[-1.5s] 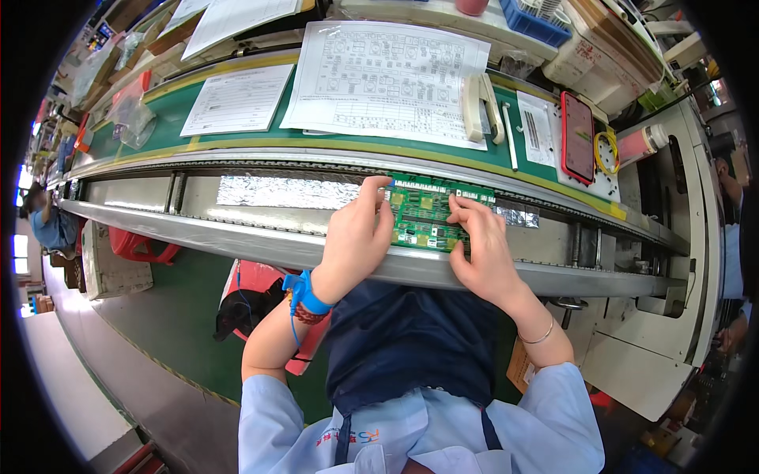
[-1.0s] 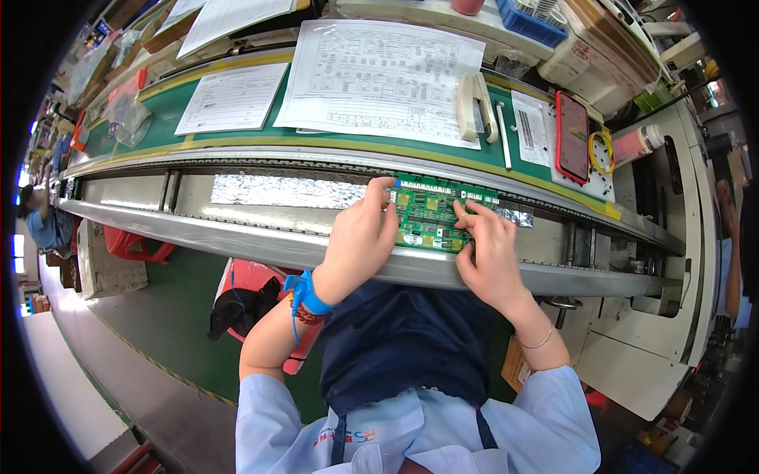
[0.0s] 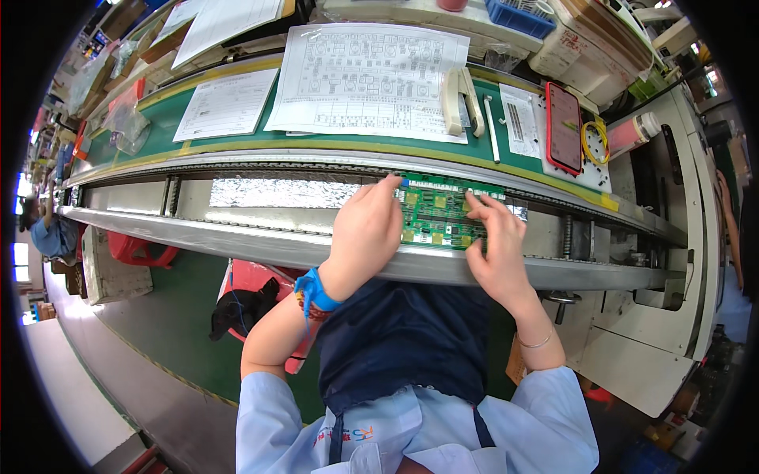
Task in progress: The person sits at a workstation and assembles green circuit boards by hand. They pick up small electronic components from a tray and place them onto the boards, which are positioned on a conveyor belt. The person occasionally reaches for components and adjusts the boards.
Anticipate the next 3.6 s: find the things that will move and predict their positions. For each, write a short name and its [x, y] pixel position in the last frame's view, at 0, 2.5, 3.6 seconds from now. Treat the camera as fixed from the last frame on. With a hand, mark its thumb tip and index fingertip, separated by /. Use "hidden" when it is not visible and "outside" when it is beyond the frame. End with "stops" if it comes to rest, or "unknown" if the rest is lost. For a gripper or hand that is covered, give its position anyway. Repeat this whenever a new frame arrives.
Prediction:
green circuit board: [451, 214] [367, 205] [391, 207]
right hand: [482, 243]/[475, 200] [435, 236]/[431, 219] [426, 269]/[415, 253]

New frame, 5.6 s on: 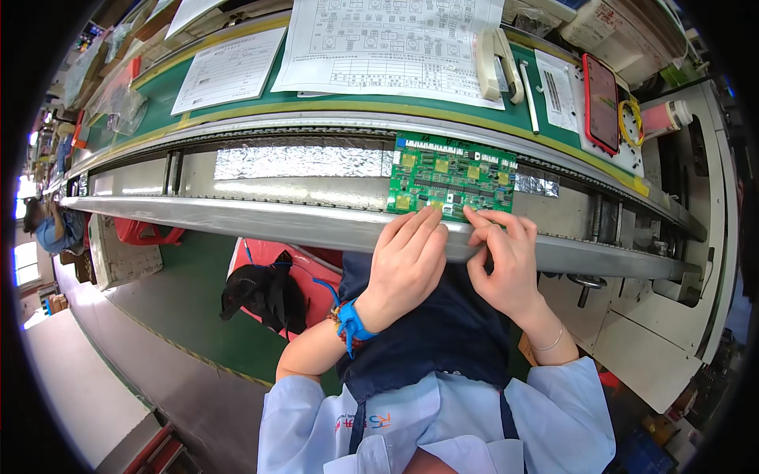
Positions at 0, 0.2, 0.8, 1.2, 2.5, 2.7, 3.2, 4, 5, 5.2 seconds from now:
green circuit board: [452, 180] [456, 181] [468, 183] [468, 182] [416, 177] [401, 175] [405, 176] [442, 176] [458, 179] [457, 179]
left hand: [436, 243]/[443, 228] [438, 244]/[447, 229] [445, 211]/[448, 201] [442, 205]/[443, 201] [405, 252]/[412, 241] [409, 249]/[414, 237] [421, 248]/[422, 225] [393, 207]/[387, 178] [382, 200]/[378, 176] [382, 200]/[381, 178]
right hand: [483, 251]/[471, 213] [490, 247]/[481, 221] [535, 220]/[531, 198] [535, 223]/[531, 198] [492, 221]/[489, 187] [479, 220]/[475, 185] [516, 217]/[509, 188] [504, 222]/[503, 198] stops

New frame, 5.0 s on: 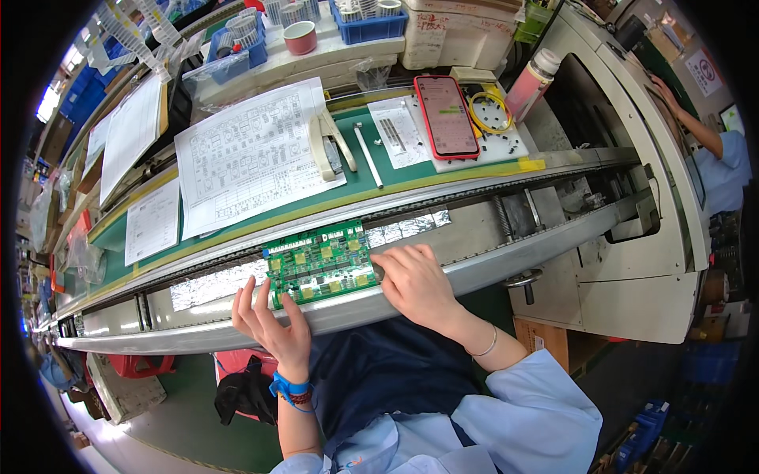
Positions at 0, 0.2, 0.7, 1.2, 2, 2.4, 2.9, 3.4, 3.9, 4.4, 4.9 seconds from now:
green circuit board: [320, 263] [320, 263] [326, 262] [327, 262] [324, 262] [330, 258] [391, 244] stops
right hand: [386, 277]/[379, 258] [386, 277]/[381, 258] [392, 273]/[384, 256] [393, 269]/[385, 254] [391, 270]/[383, 253] [462, 106]/[458, 77] [452, 140]/[441, 112] [588, 229]/[601, 216] [527, 261]/[524, 260] [519, 263]/[516, 264] [508, 228]/[509, 226]

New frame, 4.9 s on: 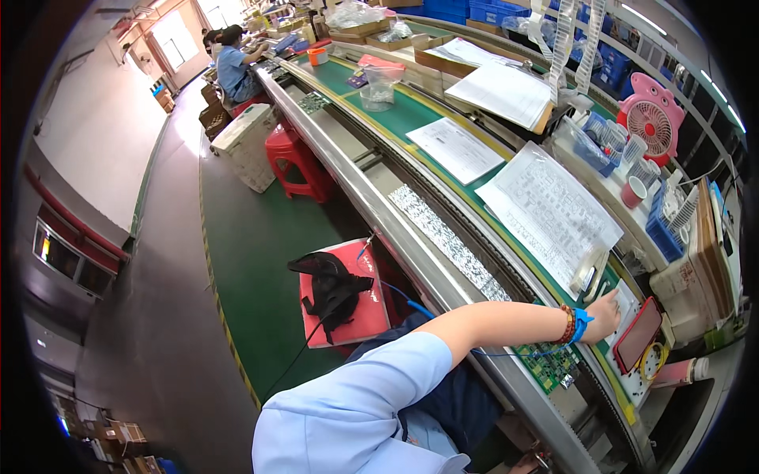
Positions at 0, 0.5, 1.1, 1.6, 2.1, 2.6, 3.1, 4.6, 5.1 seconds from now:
small barcode label strip: hidden hidden [546, 388] [502, 384] [504, 391] [528, 379] [532, 371] [522, 335] [507, 350]
left hand: [603, 328]/[612, 313] [620, 333]/[624, 326] [534, 379]/[540, 374] [508, 373]/[510, 363] [504, 384]/[512, 377] [527, 380]/[536, 362] [523, 369]/[530, 364] [503, 344]/[514, 337] [488, 350]/[493, 347]
right hand: [564, 433]/[564, 434] [597, 471]/[600, 472] [552, 398]/[551, 394] [512, 376]/[523, 373] [516, 394]/[523, 389] [540, 386]/[548, 379] [529, 375]/[534, 375] [521, 337]/[522, 340] [506, 344]/[509, 351]

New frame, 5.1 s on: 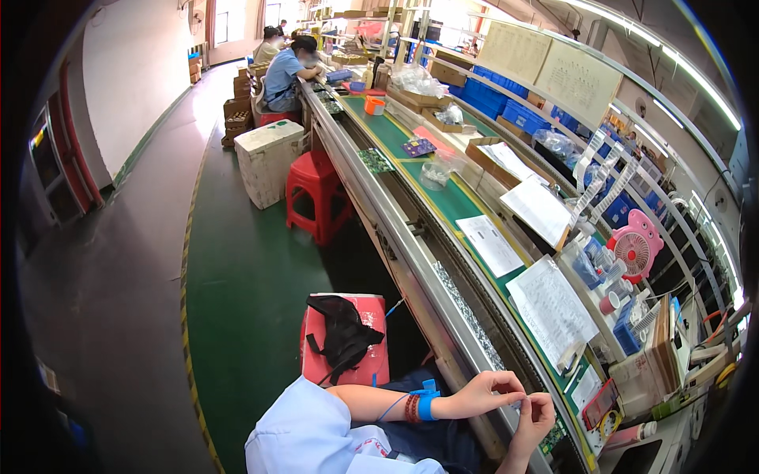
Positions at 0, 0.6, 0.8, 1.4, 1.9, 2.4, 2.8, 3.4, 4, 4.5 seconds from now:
small barcode label strip: [521, 403] [521, 403] [520, 398] [521, 398] [522, 405] [526, 407] [540, 412] [530, 427] [517, 443] [518, 441]
left hand: [519, 398]/[520, 397] [516, 403]/[519, 400] [516, 398]/[517, 397] [520, 398]/[521, 396] [522, 401]/[526, 397] [523, 404]/[529, 400] [539, 407]/[537, 406] [536, 421]/[534, 421] [525, 436]/[525, 435] [525, 436]/[530, 435]
right hand: [525, 397]/[527, 401] [520, 403]/[525, 405] [518, 400]/[522, 403] [519, 400]/[520, 404] [519, 408]/[523, 410] [523, 408]/[526, 410] [536, 415]/[535, 419] [533, 432]/[542, 425] [534, 454]/[538, 453] [556, 463]/[564, 461]

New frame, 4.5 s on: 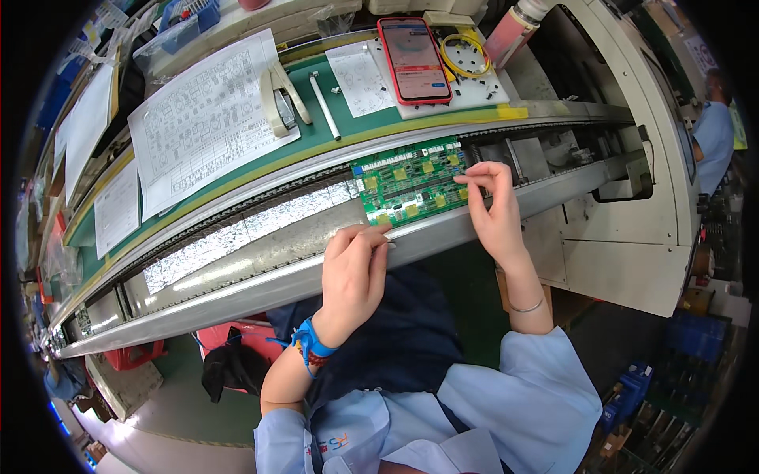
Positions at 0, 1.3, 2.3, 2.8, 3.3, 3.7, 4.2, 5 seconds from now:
green circuit board: [412, 182] [421, 179] [445, 174] stops
small barcode label strip: [390, 244] hidden [367, 229] [360, 243] [363, 76] [349, 77] stops
left hand: [382, 245]/[382, 242] [413, 231]/[415, 224] [356, 233]/[356, 220] [351, 245]/[351, 234] [214, 329]/[208, 320] [197, 380]/[191, 372] [223, 344]/[215, 336] [379, 238]/[399, 224]
right hand: [472, 184]/[477, 173] [445, 161]/[459, 148] [380, 235]/[384, 224] [369, 245]/[375, 233] [372, 71]/[380, 63] [388, 55]/[392, 45] [578, 201]/[586, 196] [491, 202]/[480, 203]

